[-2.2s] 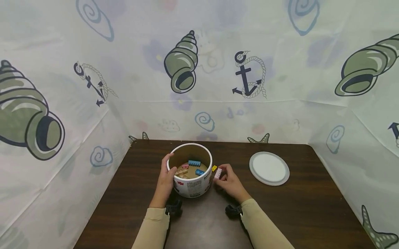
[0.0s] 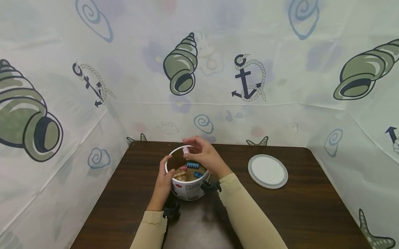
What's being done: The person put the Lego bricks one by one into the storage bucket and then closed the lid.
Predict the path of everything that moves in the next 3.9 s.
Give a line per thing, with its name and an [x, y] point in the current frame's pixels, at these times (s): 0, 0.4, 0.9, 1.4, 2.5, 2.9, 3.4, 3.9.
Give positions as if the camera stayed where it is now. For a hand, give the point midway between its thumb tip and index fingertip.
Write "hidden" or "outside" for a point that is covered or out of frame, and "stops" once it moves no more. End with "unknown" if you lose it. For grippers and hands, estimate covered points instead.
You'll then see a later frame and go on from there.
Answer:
yellow Lego brick: [212, 171] [212, 171] [212, 171] [212, 171] [213, 178] [214, 178] [218, 170] [220, 170]
right hand: [179, 149] [181, 149] [196, 151] [216, 160] [208, 173] [206, 178] [211, 171] [216, 168]

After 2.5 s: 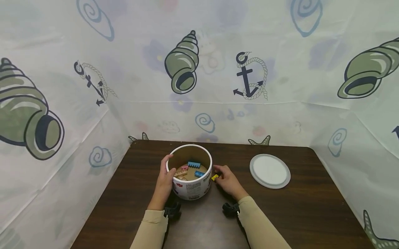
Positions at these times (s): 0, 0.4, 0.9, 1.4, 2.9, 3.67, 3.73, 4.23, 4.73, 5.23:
yellow Lego brick: [214, 177] [215, 178] [219, 169] [222, 169] [189, 156] hidden hidden hidden hidden hidden
left hand: [169, 161] [169, 161] [169, 161] [169, 161] [169, 161] [163, 159] [160, 160] [210, 177] [236, 165] [244, 167]
right hand: [209, 173] [207, 177] [213, 170] [217, 167] [187, 148] [206, 159] [210, 161] [259, 167] unknown

